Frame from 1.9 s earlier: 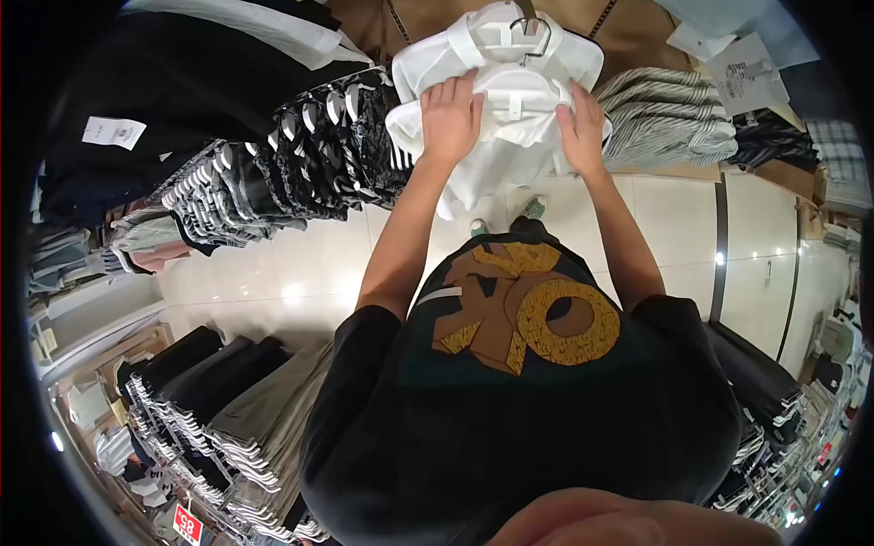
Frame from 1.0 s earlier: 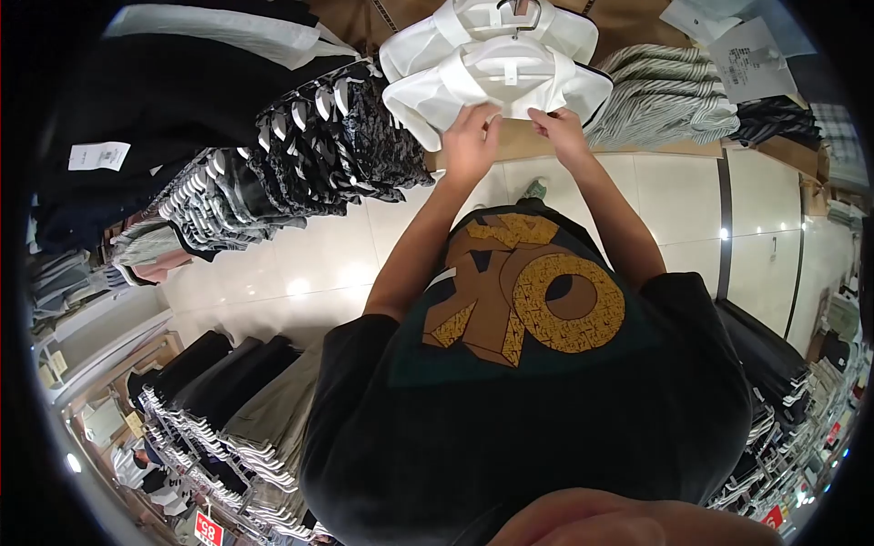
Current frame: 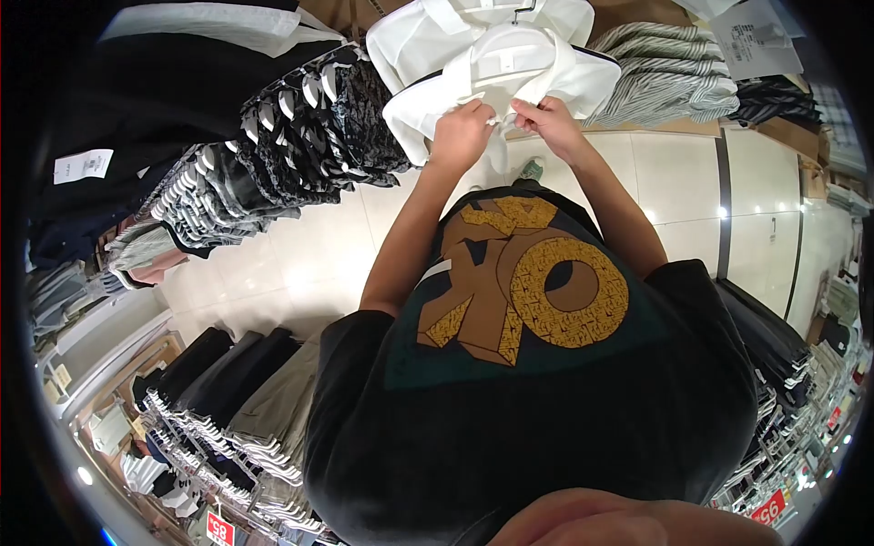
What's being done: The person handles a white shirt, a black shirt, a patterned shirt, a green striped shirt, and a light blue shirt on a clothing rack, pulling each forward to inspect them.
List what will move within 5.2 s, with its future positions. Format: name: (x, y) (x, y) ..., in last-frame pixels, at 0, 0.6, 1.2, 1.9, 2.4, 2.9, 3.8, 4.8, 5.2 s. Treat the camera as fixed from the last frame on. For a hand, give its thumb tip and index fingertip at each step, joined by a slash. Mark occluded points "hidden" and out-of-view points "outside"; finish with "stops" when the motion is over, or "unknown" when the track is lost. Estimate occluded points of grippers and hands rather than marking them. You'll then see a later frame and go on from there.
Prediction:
white collared shirt: (498, 85) (496, 85) (496, 81) (519, 78) (512, 75) (493, 53) stops
black shirt with white trim: (157, 102) (157, 102) (157, 102) (157, 102) (157, 102) (157, 102) (157, 102) (155, 87) (95, 148)
left hand: (490, 123)/(491, 116) (491, 128)/(487, 112) (496, 123)/(493, 111) (481, 67)/(484, 49) (493, 40)/(488, 8) (481, 9)/outside (282, 180)/(246, 174) (246, 99)/(253, 93) (135, 185)/(128, 171)
right hand: (514, 103)/(513, 112) (511, 118)/(511, 128) (512, 116)/(513, 128) outside outside outside (212, 122)/(210, 34) (185, 80)/(202, 66) (179, 204)/(163, 197)

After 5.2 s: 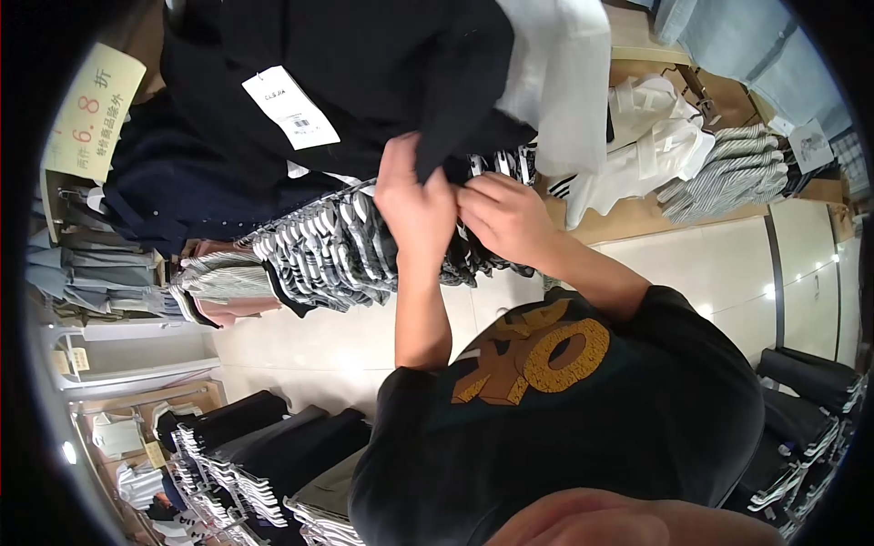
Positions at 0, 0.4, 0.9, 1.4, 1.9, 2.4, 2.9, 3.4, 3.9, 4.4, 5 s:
black shirt with white trim: (369, 82) (401, 108) (438, 64) (401, 93) (393, 93) (442, 129) (346, 152) (400, 142) (355, 169) stops
black and white leaf-print garment: hidden hidden hidden hidden hidden hidden hidden (512, 212) (513, 210) (545, 227) (551, 197)
black and white leaf-print garment: hidden hidden hidden hidden hidden hidden hidden (483, 208) (483, 208) (483, 208) (506, 199)
left hand: (429, 160)/(423, 139) (411, 203)/(398, 183) (507, 177)/(502, 174) (443, 205)/(442, 202) (455, 166)/(449, 181) (516, 108)/(477, 60) (417, 137)/(411, 124) (413, 164)/(400, 150) (514, 187)/(491, 173) (539, 192)/(534, 186) (512, 204)/(500, 191)
right hand: (470, 213)/(456, 195) (566, 129)/(586, 98) (549, 201)/(570, 141) (575, 102)/(571, 90) (522, 64)/(526, 49) (489, 47)/(512, 53) (508, 50)/(516, 55) (521, 194)/(537, 187) (554, 176)/(566, 174) (541, 208)/(552, 201) (538, 208)/(554, 185)

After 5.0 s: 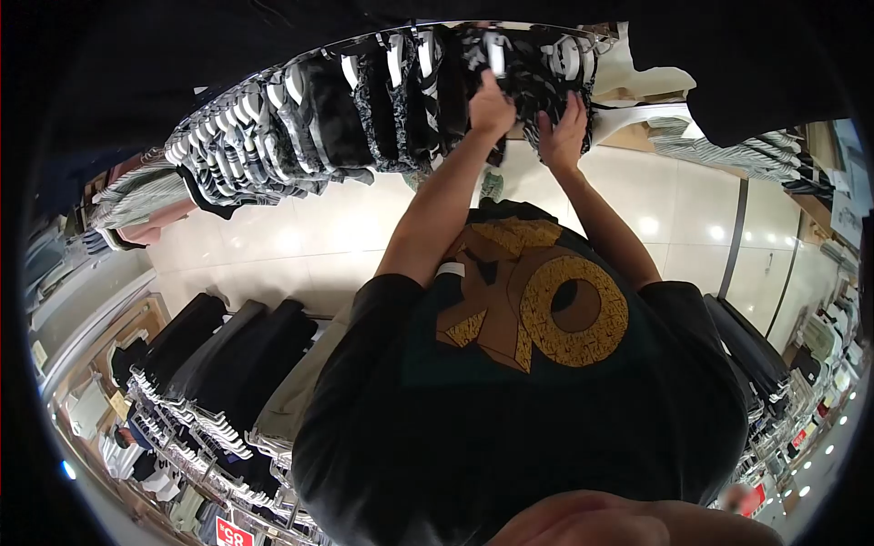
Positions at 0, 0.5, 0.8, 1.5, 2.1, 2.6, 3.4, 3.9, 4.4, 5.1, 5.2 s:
black and white leaf-print garment: (498, 89) (525, 112) (524, 98) stops
black and white leaf-print garment: (432, 106) (432, 96) (492, 102) (485, 96) stops
black speckled garment: (402, 120) (402, 120) (402, 120) (464, 111) (473, 119) (471, 120) (468, 122) (465, 113) (457, 121) (471, 103) (475, 106)
black speckled garment: (366, 120) (366, 120) (366, 120) (366, 120) (366, 120) (366, 120) (366, 120) (377, 107) (425, 120) (451, 105) (452, 104)
left hand: (505, 96)/(492, 77) (437, 89)/(416, 68) (499, 99)/(478, 76) (473, 85)/(457, 82) (476, 76)/(463, 74) (456, 61)/(458, 37) (450, 67)/(450, 69) (376, 86)/(359, 82) (428, 92)/(410, 87) (416, 125)/(405, 116) (391, 145)/(382, 130)
right hand: (544, 112)/(574, 92) (522, 101)/(537, 97) (512, 105)/(526, 102) (511, 120)/(526, 107) (463, 120)/(479, 107) (460, 137)/(478, 121) (462, 165)/(482, 139) (469, 145)/(479, 121) (402, 56)/(396, 36) (452, 148)/(459, 149) (459, 162)/(465, 161)

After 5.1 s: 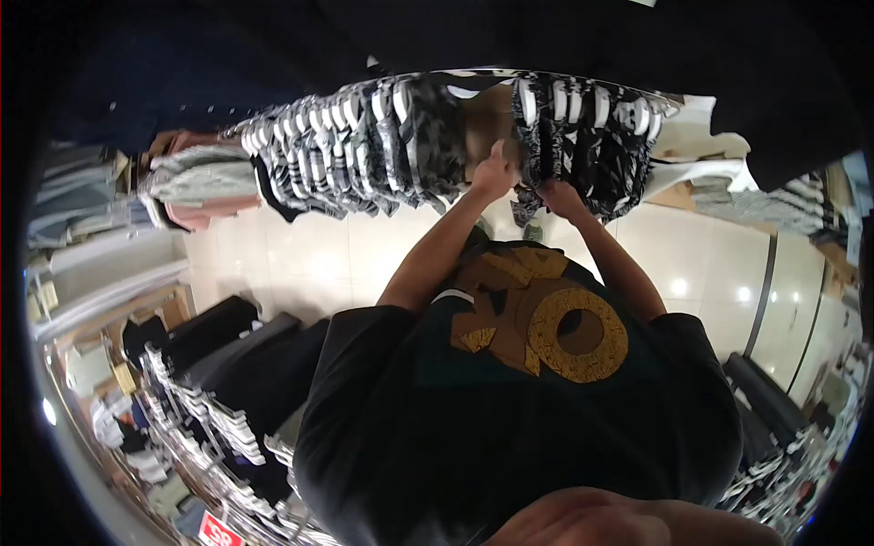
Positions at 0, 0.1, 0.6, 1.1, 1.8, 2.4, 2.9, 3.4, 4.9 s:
grey mottled shirt: hidden hidden (395, 137) (375, 143) (384, 145) (390, 134) (405, 137) (391, 141) (391, 141)
left hand: (511, 161)/(500, 152) (485, 176)/(477, 162) (397, 137)/(374, 124) (376, 145)/(366, 140) (386, 147)/(374, 139) (355, 126)/(344, 115) (364, 124)/(352, 116) (355, 133)/(340, 123) (321, 134)/(314, 132)
right hand: (537, 188)/(541, 190) (539, 202)/(543, 202) (444, 184)/(452, 179) (398, 191)/(407, 178) (414, 157)/(428, 151) (398, 159)/(409, 151) (410, 157)/(422, 155) (377, 152)/(392, 143) (343, 160)/(348, 133)

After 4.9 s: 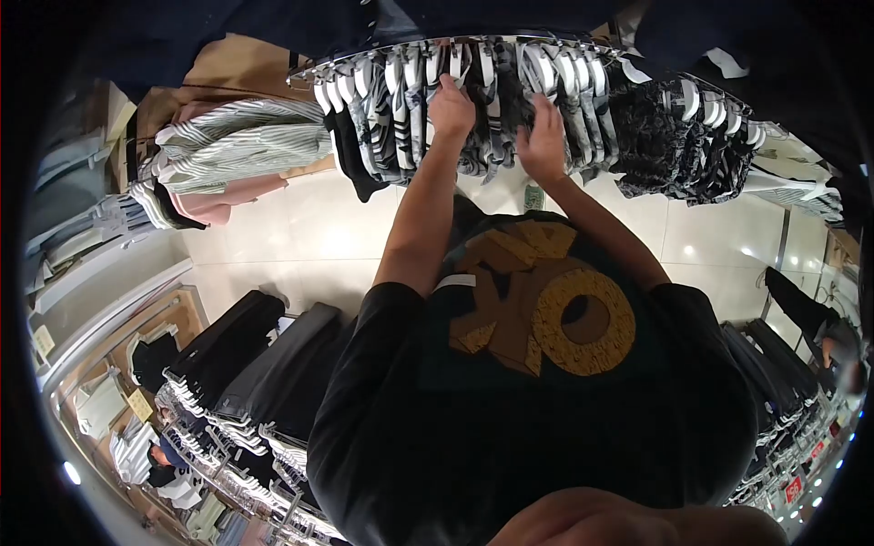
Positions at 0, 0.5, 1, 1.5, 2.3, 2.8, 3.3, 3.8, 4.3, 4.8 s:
grey and white swirl-patterned shirt: (415, 116) (415, 116) (412, 106) (434, 125) (509, 213) (492, 153) (444, 174) (407, 224) (375, 213) (508, 259)
left hand: (463, 88)/(449, 83) (446, 99)/(432, 96) (400, 110)/(384, 91) (415, 133)/(399, 100) (398, 213)/(391, 163) (354, 254)/(337, 235) (311, 291)/(315, 272) (244, 431)/(235, 388) (196, 382)/(143, 355) (480, 404)/(454, 370)
right hand: (520, 127)/(540, 95) (503, 124)/(522, 119) (477, 117)/(498, 105) (420, 105)/(442, 101) (545, 236)/(543, 206) (437, 278)/(435, 289) (430, 359)/(440, 374) (683, 420)/(703, 421) (535, 295)/(543, 278) (560, 372)/(505, 349)

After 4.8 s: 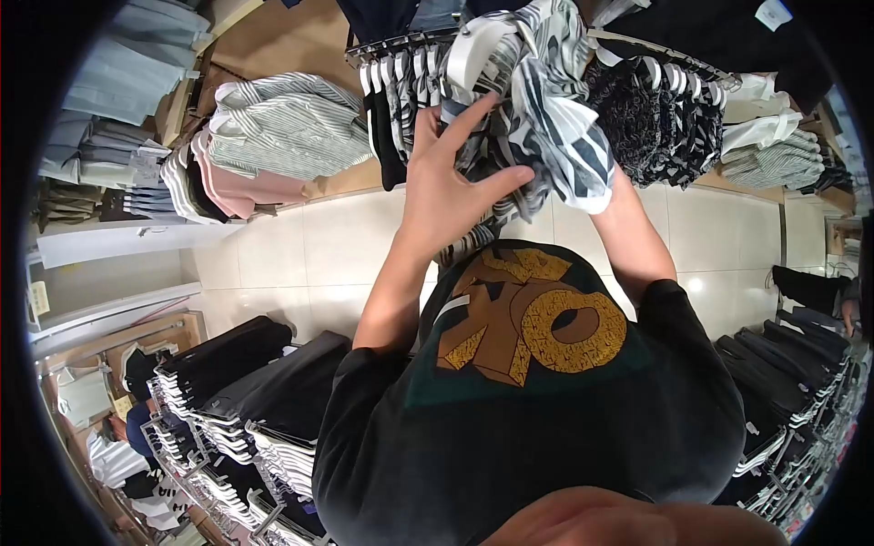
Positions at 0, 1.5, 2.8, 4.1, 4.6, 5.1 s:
grey and white swirl-patterned shirt: (526, 123) (490, 180) (528, 196) (464, 94) (477, 88) (451, 39)
left hand: (522, 178)/(496, 103) (465, 152)/(466, 137) (469, 224)/(439, 211) (468, 50)/(462, 39) (471, 31)/(468, 38) outside
right hand: (581, 107)/(532, 87) (478, 156)/(489, 145) (588, 213)/(581, 176) (480, 76)/(493, 72) (500, 78)/(512, 75) outside

